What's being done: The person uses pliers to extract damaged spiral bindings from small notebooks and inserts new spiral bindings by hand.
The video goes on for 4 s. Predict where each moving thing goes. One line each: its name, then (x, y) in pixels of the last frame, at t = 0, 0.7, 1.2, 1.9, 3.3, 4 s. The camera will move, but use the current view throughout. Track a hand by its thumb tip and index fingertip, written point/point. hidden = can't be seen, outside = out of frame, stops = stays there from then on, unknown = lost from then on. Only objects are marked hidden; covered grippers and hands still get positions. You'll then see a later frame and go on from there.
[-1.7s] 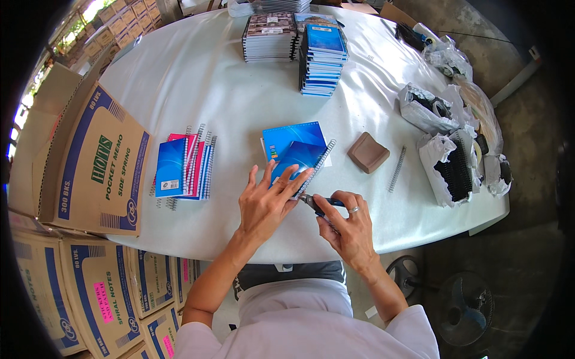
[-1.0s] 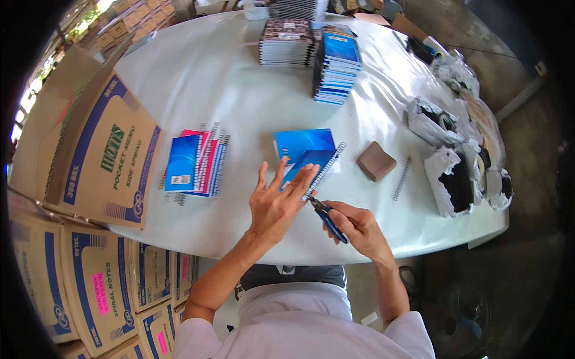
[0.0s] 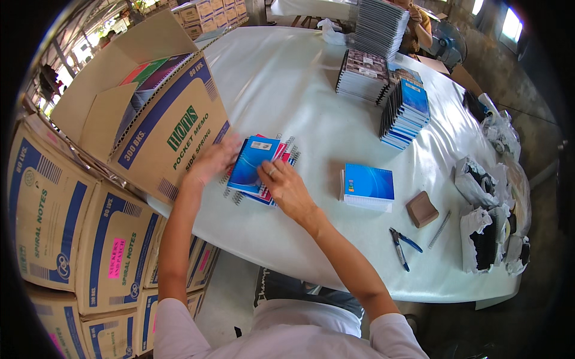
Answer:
small blue notebook: (252, 163) (270, 166) stops
small blue notebook: (368, 182) (370, 183) (375, 182) (376, 184) (351, 202) (350, 239)
left hand: (229, 136)/(237, 134) (265, 152)/(258, 126) (304, 194)/(312, 163) (324, 211)/(332, 179) (352, 185)/(359, 186) (346, 240)/(350, 202)
right hand: (276, 180)/(259, 165) (390, 187)/(392, 191) (384, 189)/(394, 187) (381, 193)/(386, 176) (363, 214)/(355, 194) (354, 250)/(359, 239)

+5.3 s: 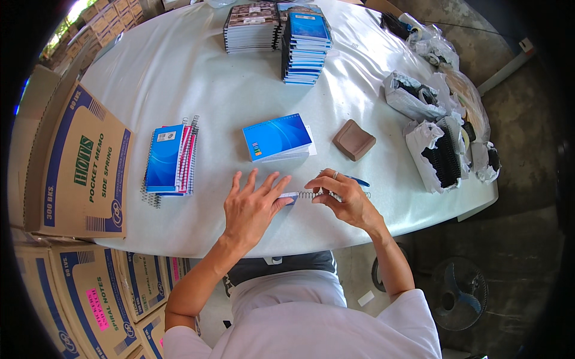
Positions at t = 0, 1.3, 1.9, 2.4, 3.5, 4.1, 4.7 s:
brown rubber pad: (354, 140) (354, 140) (294, 186) (292, 180) (290, 177) (317, 168) (346, 157)
small blue notebook: (277, 198) (263, 208) (275, 200) (274, 193) (278, 190) (280, 191) (274, 196)
black spiral coil: (331, 195) (320, 213) (317, 198) (311, 195) (306, 191) (322, 184) (321, 193)
left hand: (288, 202)/(287, 176) (294, 223)/(300, 205) (283, 210)/(282, 163) (278, 201)/(275, 156) (275, 195)/(269, 147) (274, 203)/(280, 174) (274, 201)/(277, 181)
right hand: (319, 199)/(309, 191) (343, 163)/(347, 142) (314, 190)/(300, 184) (308, 182)/(297, 179) (304, 179)/(295, 176) (328, 174)/(318, 165) (293, 198)/(291, 187)

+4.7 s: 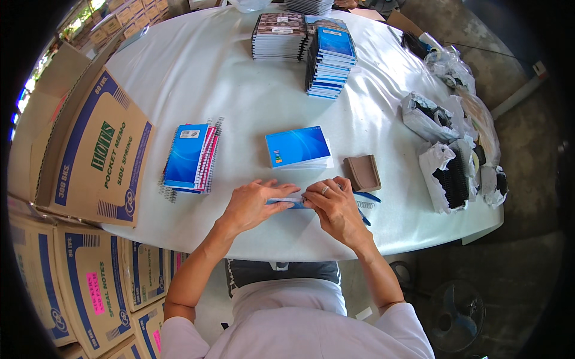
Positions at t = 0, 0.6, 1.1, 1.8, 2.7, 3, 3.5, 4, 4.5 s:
blue-handled pliers: (365, 203) (365, 203) (365, 203) (365, 203) (365, 203) (365, 203) (365, 203) (312, 194) (318, 192)
brown rubber pad: (362, 172) (362, 172) (362, 173) (307, 202) (288, 194) (282, 190) (383, 163) stops
small blue notebook: (289, 203) (295, 204) (295, 219) (290, 210) (298, 209) (299, 208) (297, 150) (299, 154) (280, 148)
black spiral coil: (337, 204) (336, 204) (335, 232) (328, 214) (315, 209) (309, 206) (308, 143) (310, 159) (291, 148)
left hand: (289, 208)/(294, 189) (299, 200)/(297, 184) (289, 228)/(305, 207) (291, 214)/(264, 159) (287, 207)/(254, 158) (285, 207)/(256, 163) (295, 170)/(300, 138) (295, 181)/(299, 151) (267, 168)/(268, 137)
right hand: (308, 207)/(307, 196) (304, 205)/(306, 198) (371, 192)/(358, 170) (318, 207)/(307, 195) (298, 198)/(294, 190) (289, 199)/(289, 186) (362, 193)/(368, 172) (310, 210)/(309, 189) (322, 196)/(315, 185)

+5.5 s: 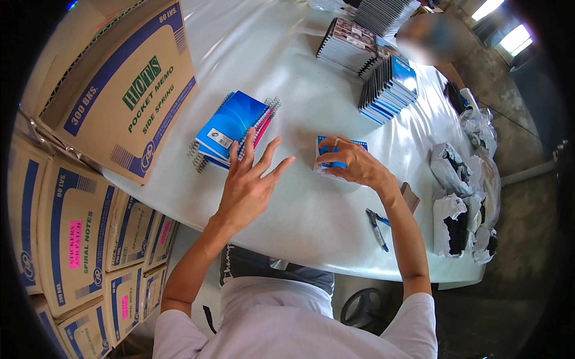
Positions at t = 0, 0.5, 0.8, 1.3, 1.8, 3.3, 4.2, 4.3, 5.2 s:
small blue notebook: (340, 153) (340, 153) (339, 152) (338, 152) (339, 153) (337, 156) (336, 213) (337, 215) (328, 217)
left hand: (271, 179)/(290, 161) (273, 183)/(293, 168) (275, 185)/(296, 171) (278, 188)/(300, 174) (284, 191)/(305, 177) (303, 180)/(306, 160) (331, 221)/(347, 182) (335, 223)/(354, 186) (321, 215)/(336, 195)
right hand: (327, 174)/(319, 165) (328, 175)/(318, 165) (332, 172)/(321, 162) (332, 173)/(319, 161) (330, 173)/(319, 160) (341, 163)/(328, 146) (323, 222)/(331, 208) (323, 223)/(331, 208) (454, 213)/(458, 208)

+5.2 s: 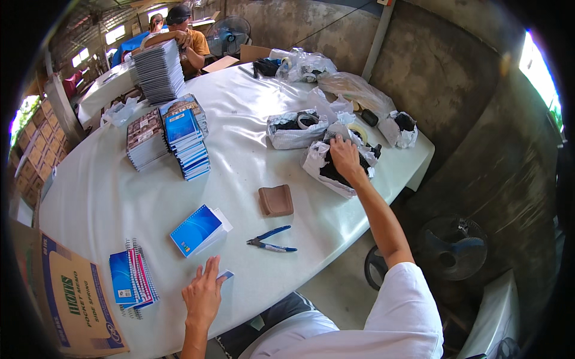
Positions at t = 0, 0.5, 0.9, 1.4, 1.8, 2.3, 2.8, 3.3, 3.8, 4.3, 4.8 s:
black spiral coil: hidden hidden hidden hidden (310, 194) (247, 247) (247, 252) (249, 252) (245, 257) (243, 260) (259, 277)
bunch of black spiral coils: (341, 158) (334, 157) (303, 188) (304, 193) (310, 203) stops
left hand: (223, 279)/(216, 257) (219, 277)/(211, 257) (223, 274)/(215, 251) (225, 276)/(214, 255) (224, 276)/(215, 256) (225, 272)/(216, 251) (228, 272)/(216, 250) (228, 274)/(218, 252) (228, 272)/(218, 253) (229, 275)/(225, 251) (241, 290)/(236, 260)
right hand: (336, 152)/(335, 144) (316, 154)/(314, 139) (307, 187)/(303, 177) (299, 190)/(301, 183) (308, 184)/(306, 179) (240, 258)/(230, 251) (241, 264)/(228, 261) (243, 262)/(228, 262) (242, 266)/(230, 260) (237, 268)/(232, 261) (287, 216)/(271, 195)

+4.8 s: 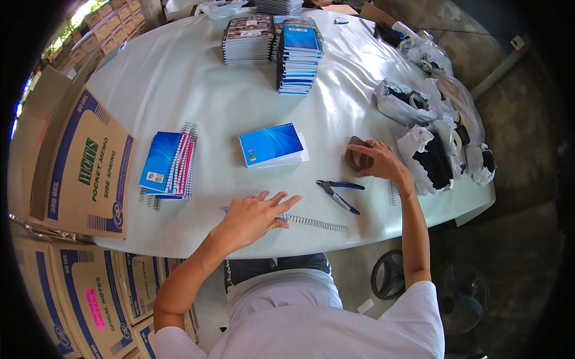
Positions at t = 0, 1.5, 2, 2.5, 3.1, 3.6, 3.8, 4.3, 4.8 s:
blue-handled pliers: (339, 193) (339, 193) (339, 193) (339, 193) (339, 193) (287, 195) (280, 197) (329, 178) (325, 184)
brown rubber pad: (358, 154) (272, 196) (271, 188) (257, 188) (359, 153) stops
small blue notebook: (258, 214) (260, 204) (269, 205) (272, 205) (263, 146) (276, 155) (270, 155) (152, 146) (153, 164)
black spiral coil: (313, 223) (299, 206) (290, 206) (283, 203) (270, 143) (286, 162) (283, 158) (158, 139) (138, 174)
left hand: (286, 226)/(300, 194) (267, 208)/(226, 155) (266, 205)/(233, 160) (263, 204)/(229, 163) (266, 176)/(263, 139) (277, 182)/(273, 153) (270, 179)/(267, 150) (154, 166)/(142, 136) (143, 153)/(142, 134)
right hand: (360, 177)/(356, 149) (287, 196)/(275, 189) (276, 194)/(274, 186) (263, 190)/(261, 184) (345, 192)/(349, 168) (291, 211)/(287, 187) (286, 212)/(279, 196) (339, 183)/(335, 162) (179, 177)/(161, 166)

